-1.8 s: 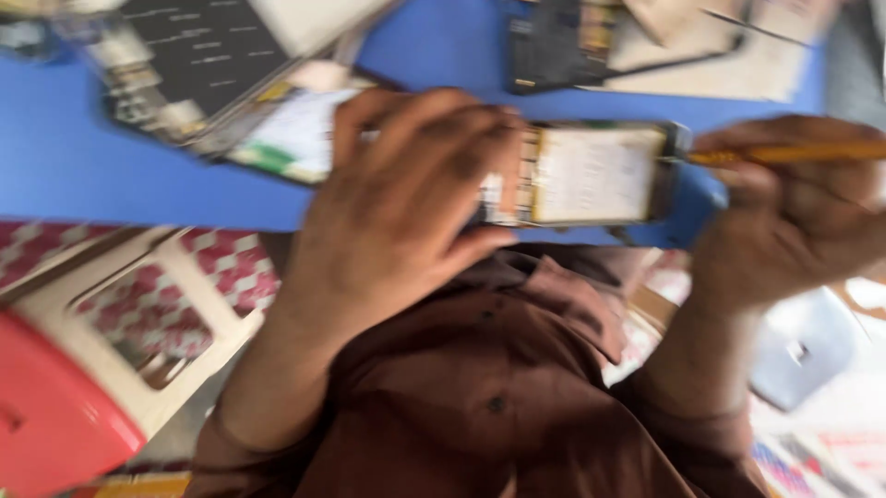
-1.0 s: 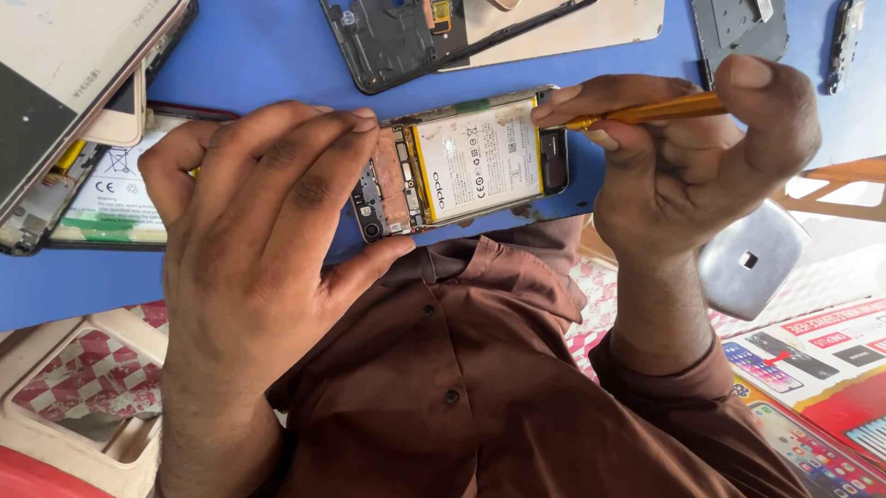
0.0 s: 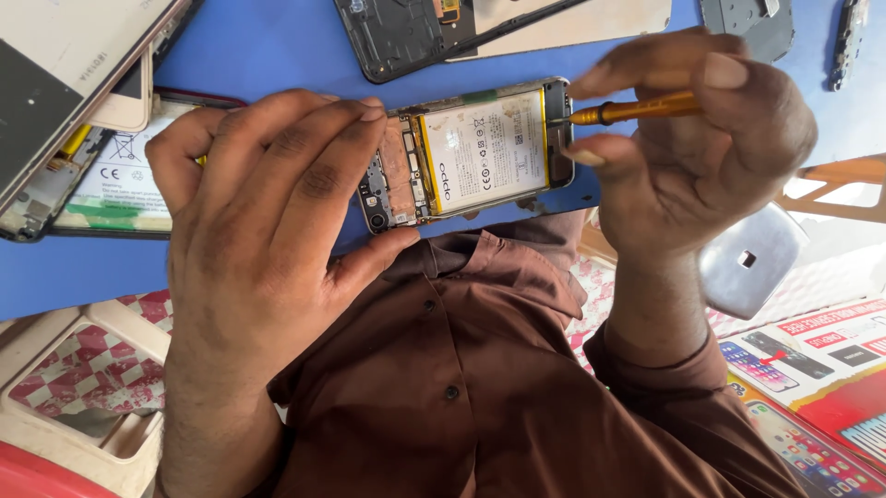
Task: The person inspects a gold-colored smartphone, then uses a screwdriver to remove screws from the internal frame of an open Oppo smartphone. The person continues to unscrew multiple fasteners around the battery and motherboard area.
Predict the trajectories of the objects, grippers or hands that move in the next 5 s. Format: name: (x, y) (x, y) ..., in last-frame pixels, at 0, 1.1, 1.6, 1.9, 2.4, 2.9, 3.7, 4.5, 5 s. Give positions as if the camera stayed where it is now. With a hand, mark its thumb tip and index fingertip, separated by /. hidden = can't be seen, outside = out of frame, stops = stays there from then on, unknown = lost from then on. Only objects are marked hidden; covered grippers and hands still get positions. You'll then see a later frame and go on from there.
open Oppo smartphone: (464, 158) (460, 162) (467, 160) (469, 158) (480, 149) (485, 151) (465, 199) (473, 200) (472, 227)
gold precision screwdriver: (648, 109) (649, 90) (647, 97) (633, 89) (549, 93) (604, 140) (712, 234) (665, 214) (656, 200)
left hand: (416, 241)/(369, 121) (414, 241)/(365, 124) (411, 246)/(367, 126) (409, 244)/(365, 127) (416, 238)/(377, 127) (424, 238)/(373, 133) (392, 266)/(365, 174) (386, 268)/(381, 172) (356, 259)/(375, 229)
right hand: (610, 113)/(741, 52) (580, 105)/(723, 32) (568, 138)/(718, 52) (584, 106)/(692, 43) (666, 105)/(742, 80) (680, 136)/(733, 127) (623, 221)/(685, 211) (606, 210)/(653, 196) (606, 204)/(647, 177)

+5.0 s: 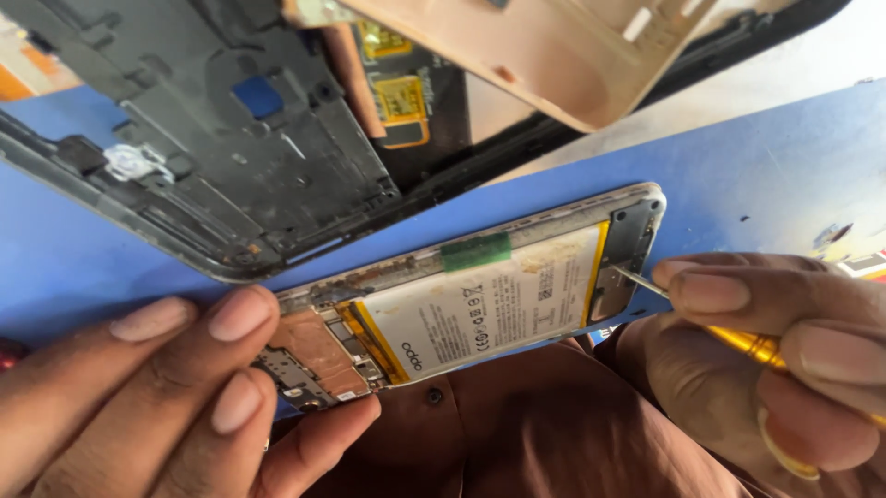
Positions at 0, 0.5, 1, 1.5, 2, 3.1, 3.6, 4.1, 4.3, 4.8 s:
open Oppo smartphone: (460, 307) (484, 314) (470, 315) (446, 334) (434, 342) (419, 372) (424, 390) (418, 374) (419, 370) (431, 365)
gold precision screwdriver: (770, 354) (781, 391) (771, 444) (783, 490) outside outside outside outside outside hidden
left hand: (291, 341)/(295, 357) (299, 371)/(261, 352) (298, 394)/(254, 367) (296, 422)/(255, 395) (283, 435)/(262, 401) (280, 440)/(263, 402) (278, 473)/(239, 415) (322, 454)/(191, 443) (320, 453)/(181, 483) (336, 475)/outside
right hand: (677, 311)/(766, 314) (821, 454)/(806, 364) outside/(856, 392) outside/(864, 482) outside outside outside unknown

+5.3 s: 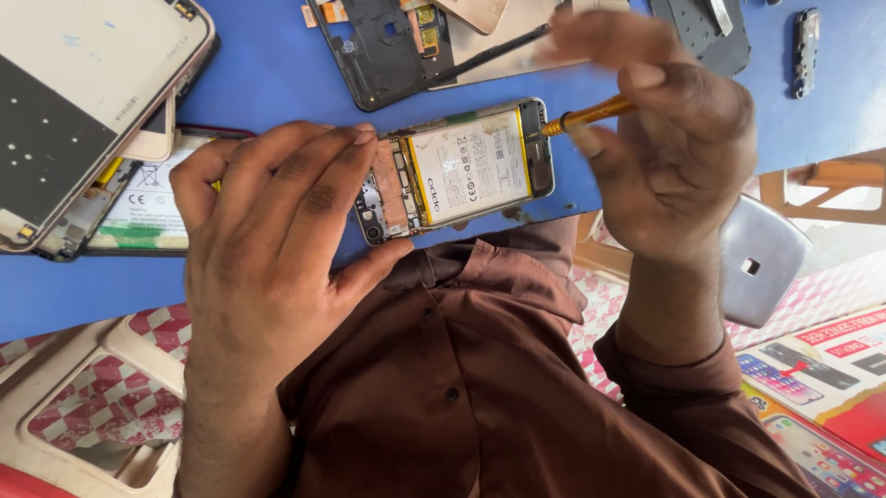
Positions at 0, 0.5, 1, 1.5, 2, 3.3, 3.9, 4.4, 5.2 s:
open Oppo smartphone: (451, 170) (453, 168) (452, 168) (454, 167) (448, 166) (425, 163) stops
gold precision screwdriver: (598, 112) (620, 106) (620, 95) (636, 91) (691, 97) (848, 98) (765, 81) (782, 91) (741, 93)
left hand: (407, 255)/(361, 142) (411, 252)/(362, 138) (407, 251)/(358, 138) (410, 254)/(362, 138) (418, 260)/(364, 130) (543, 119)/(517, 118) (542, 145)/(552, 112) (572, 119)/(578, 115) (603, 101)/(621, 76)
right hand: (553, 154)/(643, 68) (572, 128)/(672, 63) (565, 154)/(679, 47) (580, 126)/(718, 18) (656, 95)/(850, 24) (879, 124)/(867, 86) (788, 104)/(765, 82) (825, 129)/(805, 105) (778, 135)/(741, 120)

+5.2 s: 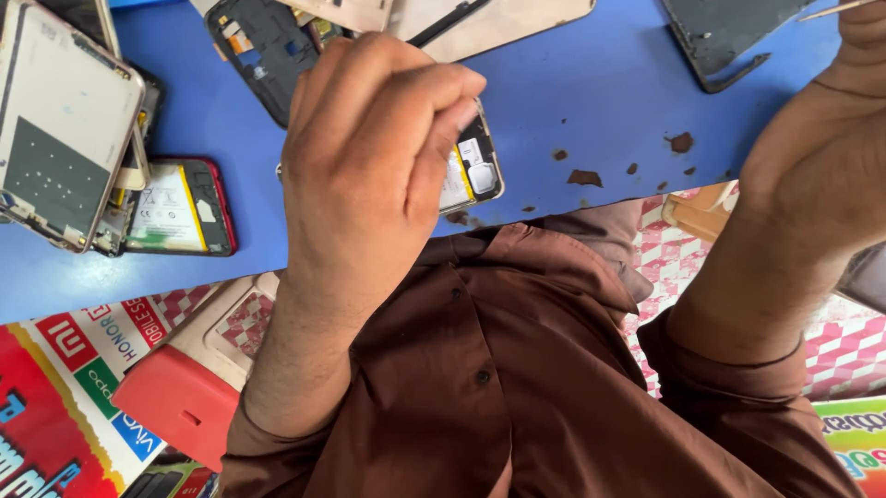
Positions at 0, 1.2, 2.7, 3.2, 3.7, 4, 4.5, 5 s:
open Oppo smartphone: (450, 166) (450, 166) (396, 171) (389, 182) (394, 175) (395, 172) (389, 179) (390, 183)
gold precision screwdriver: (844, 7) (876, 16) (694, 174) (606, 191) (599, 200) (562, 243) (571, 228) (549, 214)
left hand: (477, 110)/(468, 88) (584, 92)/(562, 79) (391, 243)/(332, 167) (388, 241)/(326, 175) (394, 229)/(331, 163) (394, 229)/(328, 163) (396, 233)/(327, 169) (400, 235)/(322, 174)
right hand: outside/(851, 48) outside/(879, 73) (691, 200)/(702, 170) (566, 197)/(583, 180) (558, 209)/(595, 181) (549, 216)/(585, 256) (580, 196)/(581, 226) (537, 214)/(587, 205)

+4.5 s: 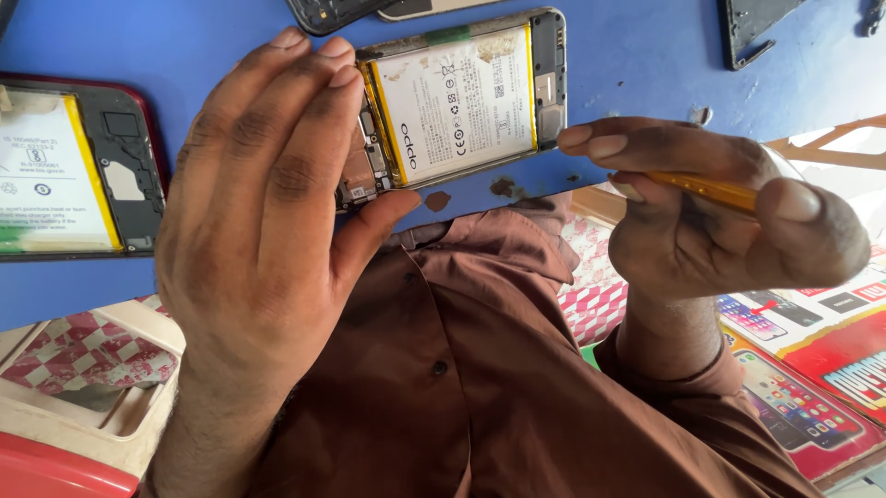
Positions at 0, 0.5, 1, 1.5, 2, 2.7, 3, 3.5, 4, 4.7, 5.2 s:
open Oppo smartphone: (439, 111) (439, 120) (439, 118) (437, 115) (439, 107) (432, 106) (434, 100) (437, 98) (435, 96) (436, 90) (427, 85)
gold precision screwdriver: (692, 185) (694, 166) (679, 189) (690, 170) (682, 153) (690, 127) (696, 122) (720, 125) (719, 121) (743, 152) (770, 97)
left hand: (425, 193)/(349, 80) (425, 197)/(341, 87) (426, 198)/(349, 81) (423, 190)/(340, 76) (419, 186)/(338, 63) (420, 185)/(331, 56) (411, 186)/(328, 56) (415, 187)/(332, 63) (417, 190)/(333, 70) (577, 164)/(581, 132) (573, 135)/(574, 121)
right hand: (659, 154)/(797, 175) (629, 171)/(834, 147) (655, 172)/(780, 186) (615, 188)/(800, 156) (619, 175)/(786, 144) (609, 160)/(810, 85) (617, 154)/(804, 77) (676, 144)/(863, 72) (667, 141)/(880, 44) (642, 174)/outside (724, 87)/outside

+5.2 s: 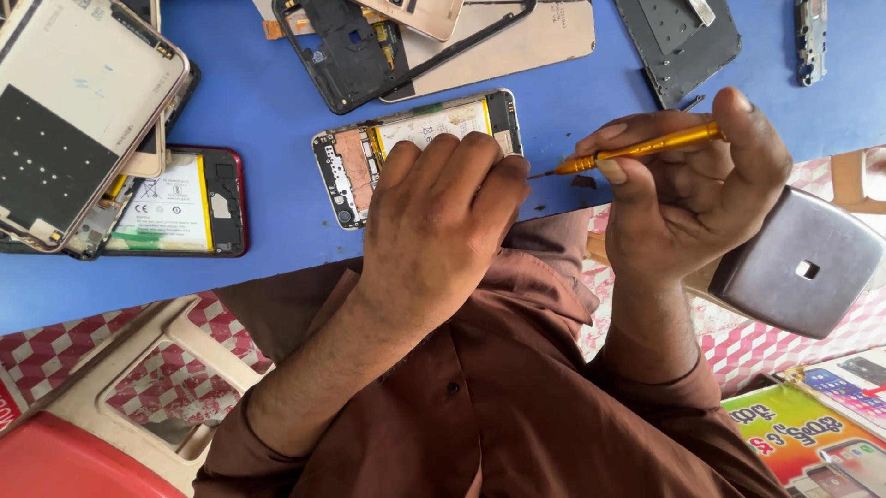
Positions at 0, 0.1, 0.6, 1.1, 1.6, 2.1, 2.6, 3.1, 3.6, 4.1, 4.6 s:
open Oppo smartphone: (413, 155) (412, 153) (424, 156) (424, 156) (424, 156) (415, 173) (419, 181) (429, 183) (437, 184) (430, 190) (427, 189)
gold precision screwdriver: (640, 149) (638, 146) (704, 139) (813, 63) (770, 95) (718, 134) (654, 183) (633, 184) (569, 205) (537, 171) (550, 162)
left hand: (515, 182)/(509, 172) (516, 179)/(508, 172) (540, 175)/(530, 162) (685, 76)/(696, 67) (657, 100)/(689, 54) (410, 250)/(338, 192) (389, 249)/(308, 180) (393, 253)/(325, 186) (414, 263)/(334, 188) (417, 285)/(323, 189) (413, 293)/(365, 253)
right hand: (616, 145)/(727, 106) (616, 141)/(726, 103) (691, 131)/(822, 102) (882, 62)/outside (837, 63)/(845, 100) (788, 161)/(749, 168) (675, 189)/(668, 159) (670, 177)/(659, 164) (570, 212)/(582, 181) (545, 171)/(553, 143) (567, 159)/(559, 132)

